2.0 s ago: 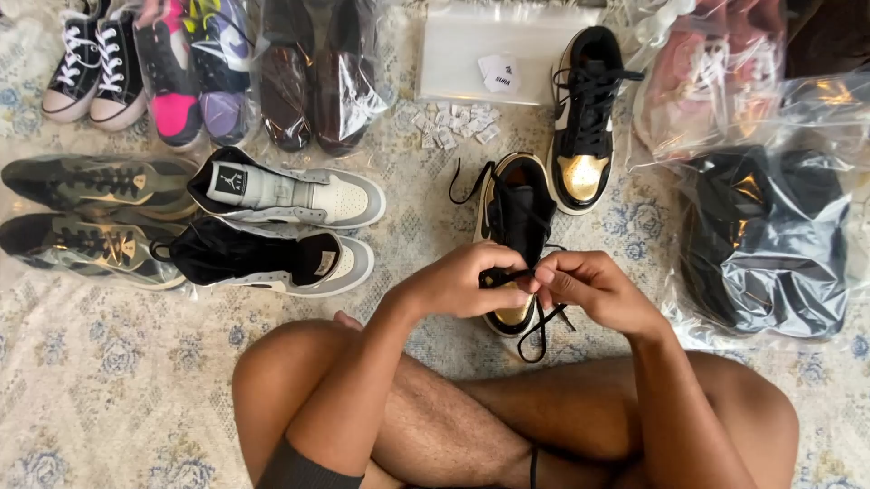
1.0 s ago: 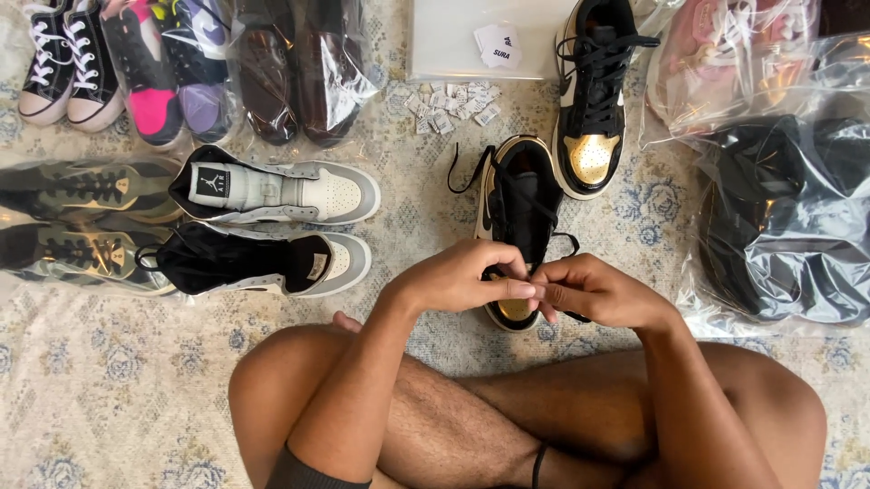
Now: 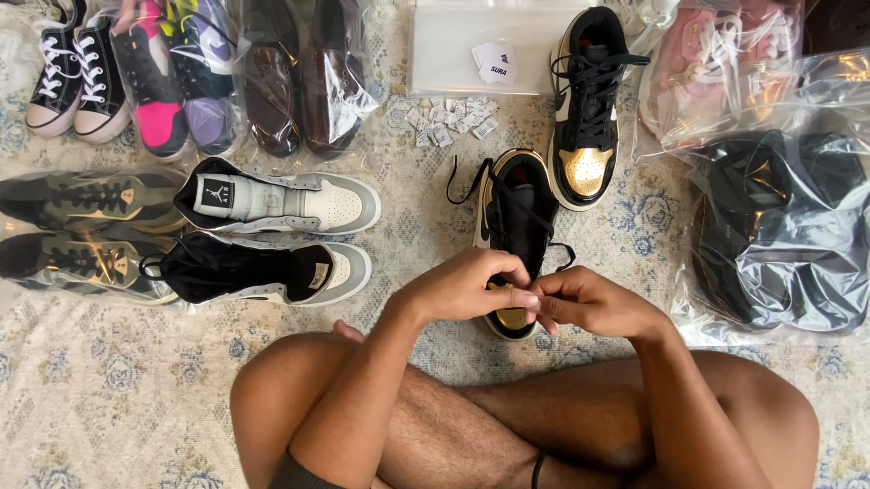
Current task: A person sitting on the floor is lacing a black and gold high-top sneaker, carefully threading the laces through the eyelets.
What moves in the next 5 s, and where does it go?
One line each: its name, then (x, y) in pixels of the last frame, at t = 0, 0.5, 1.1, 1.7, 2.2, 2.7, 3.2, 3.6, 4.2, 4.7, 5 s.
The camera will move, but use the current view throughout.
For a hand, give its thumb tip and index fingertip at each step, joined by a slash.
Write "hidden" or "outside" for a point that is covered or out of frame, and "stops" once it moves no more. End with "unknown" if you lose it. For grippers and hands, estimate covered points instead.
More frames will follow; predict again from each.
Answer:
black and gold sneaker: (518, 234) (518, 234) (518, 234) (518, 234) (518, 234) (518, 234) (512, 252) (508, 246) (535, 236) (554, 241) (545, 245)
black shoelace: (527, 288) (504, 291) (532, 286) (535, 283) (546, 280) (543, 292) (553, 296) (548, 279) (575, 301) (578, 317) (586, 322)
left hand: (534, 305)/(524, 302) (442, 306)/(436, 309) (542, 309)/(534, 301) (521, 293)/(522, 294) (536, 289)/(536, 291) (536, 261)/(536, 260) (557, 216)/(580, 200) (540, 249)/(546, 257) (555, 253)/(572, 247) (550, 279)/(558, 267) (544, 279)/(553, 269)
right hand: (534, 301)/(540, 329) (554, 288)/(560, 317) (531, 303)/(542, 331) (557, 287)/(554, 293) (541, 289)/(546, 264) (576, 269)/(584, 259) (575, 273)/(584, 264) (583, 269)/(588, 250) (618, 277)/(626, 264) (619, 338)/(617, 344) (641, 321)/(646, 320)

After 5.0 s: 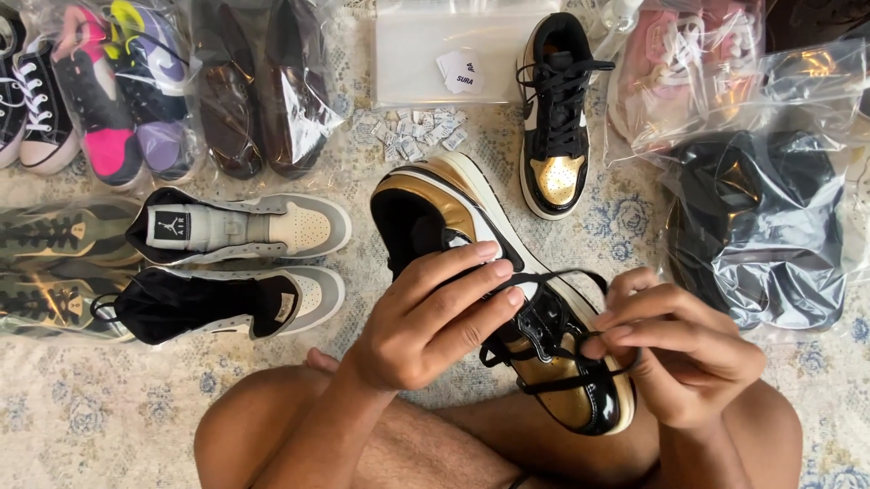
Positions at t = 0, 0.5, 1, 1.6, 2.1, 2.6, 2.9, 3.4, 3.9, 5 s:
black and gold sneaker: (500, 288) (501, 298) (492, 295) (499, 290) (478, 260) (482, 238) (491, 241) (490, 239) (487, 237) (491, 232)
black shoelace: (557, 345) (560, 353) (552, 350) (539, 346) (515, 297) (510, 280) (513, 278) (514, 276) (513, 270) (523, 259)
left hand: (511, 302)/(518, 295) (517, 312)/(524, 302) (518, 311)/(525, 300) (520, 290)/(530, 279) (508, 242)/(515, 232) (521, 222)/(526, 206) (520, 233)/(535, 228) (505, 258)/(498, 252) (495, 243)/(491, 246) (514, 249)/(452, 235)
right hand: (612, 341)/(617, 342) (601, 356)/(592, 341) (592, 352)/(580, 336) (568, 338)/(571, 323) (529, 289)/(535, 256) (503, 289)/(514, 238) (505, 289)/(518, 242) (504, 276)/(521, 231) (501, 267)/(526, 229) (524, 260)/(529, 234)

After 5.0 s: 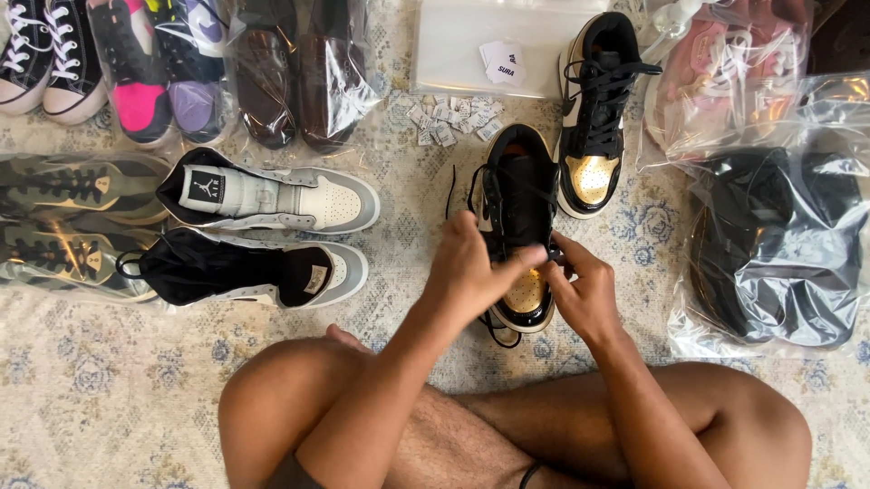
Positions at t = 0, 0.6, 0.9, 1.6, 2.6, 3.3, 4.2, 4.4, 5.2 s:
black and gold sneaker: (519, 228) (499, 216) (499, 216) (515, 244) (506, 246) (506, 246) (517, 252) (547, 238) (507, 260)
black shoelace: (544, 258) (521, 232) (525, 235) (542, 288) (534, 293) (593, 248) (515, 287) (531, 287) (476, 273)
left hand: (548, 245)/(478, 228) (504, 194)/(478, 224) (508, 197)/(477, 225) (515, 259)/(462, 238) (470, 215)/(469, 216) (600, 322)/(615, 316) (476, 250)/(461, 212) (491, 193)/(481, 201) (311, 162)/(416, 173)
right hand: (546, 259)/(551, 234) (552, 282)/(547, 225) (541, 273)/(546, 243) (614, 258)/(647, 230) (592, 275)/(595, 275) (627, 253)/(632, 251) (534, 256)/(524, 257) (569, 247)/(553, 243) (519, 268)/(518, 260)

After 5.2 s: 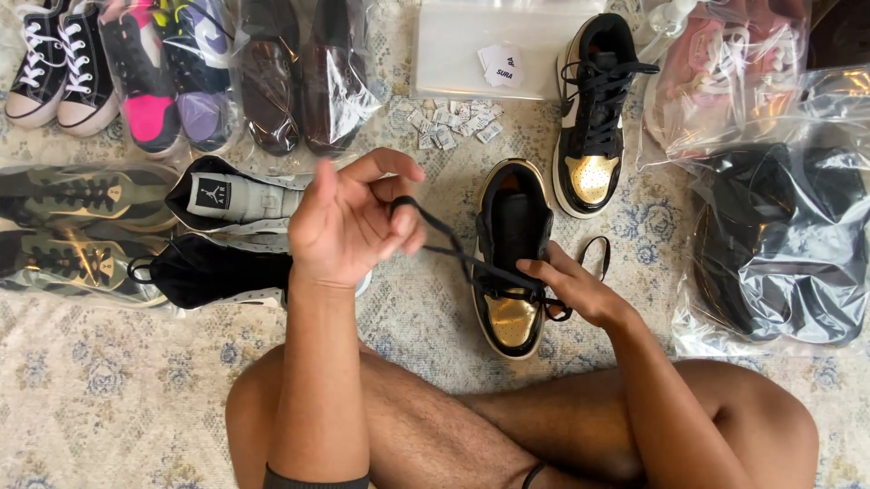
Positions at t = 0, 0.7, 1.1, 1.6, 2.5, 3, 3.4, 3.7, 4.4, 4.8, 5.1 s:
black shoelace: (476, 265) (512, 299) (542, 296) (574, 287) (539, 296) (519, 296) (496, 291) (499, 297) (530, 292) (544, 297) (546, 292)
left hand: (313, 159)/(416, 168) (483, 290)/(477, 284) (511, 286)/(524, 274) (550, 274)/(548, 266) (516, 288)/(508, 287) (492, 284)/(489, 277) (437, 266)/(426, 269) (444, 262)/(436, 277) (430, 268)/(431, 272) (425, 272)/(426, 262) (424, 272)/(424, 273)
right hand: (525, 263)/(525, 255) (548, 285)/(563, 296) (571, 289)/(568, 266) (609, 253)/(607, 253) (547, 261)/(557, 249) (548, 263)/(556, 252) (544, 262)/(559, 250) (522, 304)/(522, 296) (541, 413)/(541, 370) (688, 342)/(668, 318) (662, 277)/(680, 307)

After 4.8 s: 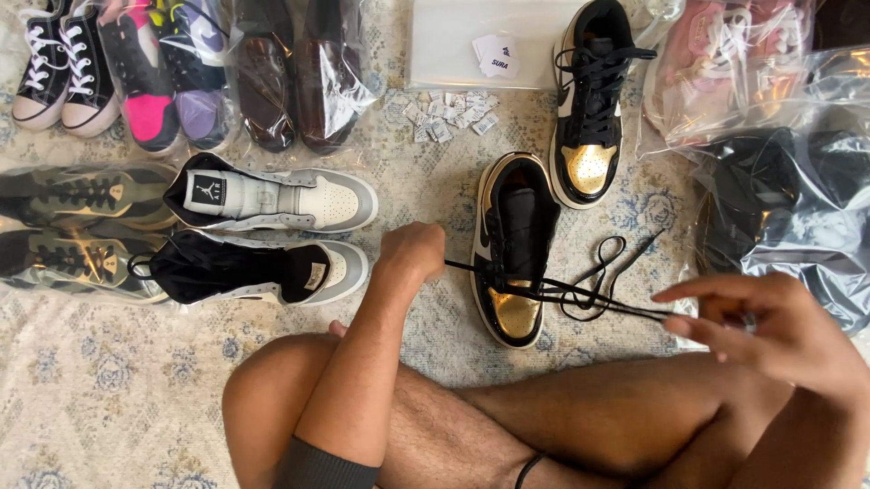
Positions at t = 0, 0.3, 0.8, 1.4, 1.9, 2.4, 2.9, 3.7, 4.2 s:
black and gold sneaker: (514, 249) (514, 249) (514, 249) (516, 247) (535, 227) (521, 237) (510, 243) (527, 248) (525, 243)
black shoelace: (541, 289) (545, 284) (545, 282) (534, 281) (564, 289) (506, 313) (496, 339) (508, 321) (519, 327)
left hand: (422, 265)/(423, 255) (421, 266)/(421, 267) (428, 264)/(427, 265) (531, 214)/(482, 213) (577, 222)/(474, 136) (469, 186)/(494, 191) (443, 194)/(463, 195) (468, 167)/(484, 115) (472, 169)/(492, 113)
right hand: (684, 334)/(664, 310) (660, 268)/(679, 299) (672, 226)/(667, 225) (544, 229)/(531, 245) (598, 221)/(560, 231) (612, 225)/(561, 222) (534, 332)/(543, 310) (541, 331)/(550, 307) (584, 324)/(579, 299)

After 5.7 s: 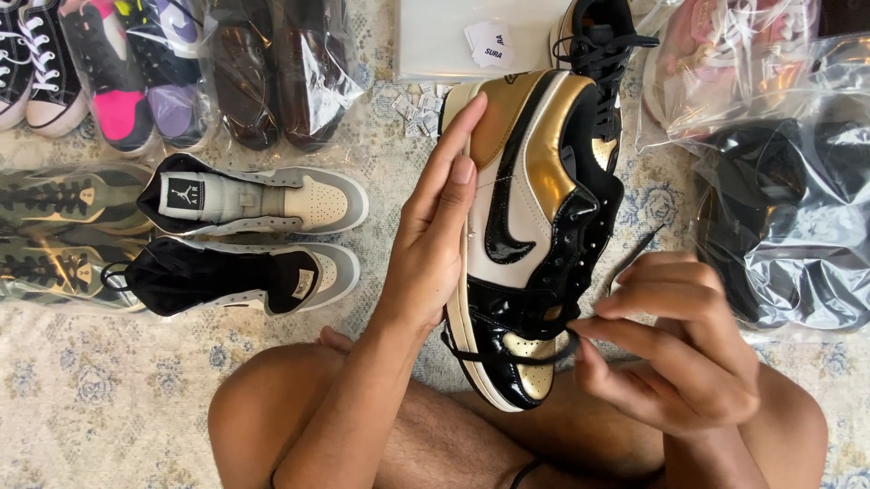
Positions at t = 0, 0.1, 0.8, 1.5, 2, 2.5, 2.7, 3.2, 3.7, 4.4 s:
black and gold sneaker: (527, 238) (526, 238) (551, 270) (558, 250) (569, 259) (593, 242) (594, 237) (571, 230) (564, 240) (583, 230)
black shoelace: (523, 353) (524, 348) (521, 357) (550, 334) (547, 339) (550, 325) (551, 304) (559, 319) (550, 318) hidden
left hand: (462, 170)/(480, 105) (463, 173)/(479, 109) (506, 177)/(525, 135) (525, 204)/(557, 179) (504, 214)/(523, 236) (538, 233)/(545, 151) (535, 256)/(517, 117) (555, 277)/(532, 143) (535, 269)/(529, 154) (518, 279)/(536, 146)
right hand: (571, 335)/(585, 319) (562, 334)/(576, 314) (631, 258)/(579, 185) (588, 261)/(635, 173) (587, 317)/(671, 159) (597, 302)/(667, 177) (651, 295)/(630, 207) (642, 242)/(668, 193) (604, 253)/(621, 240) (586, 385)/(596, 382)

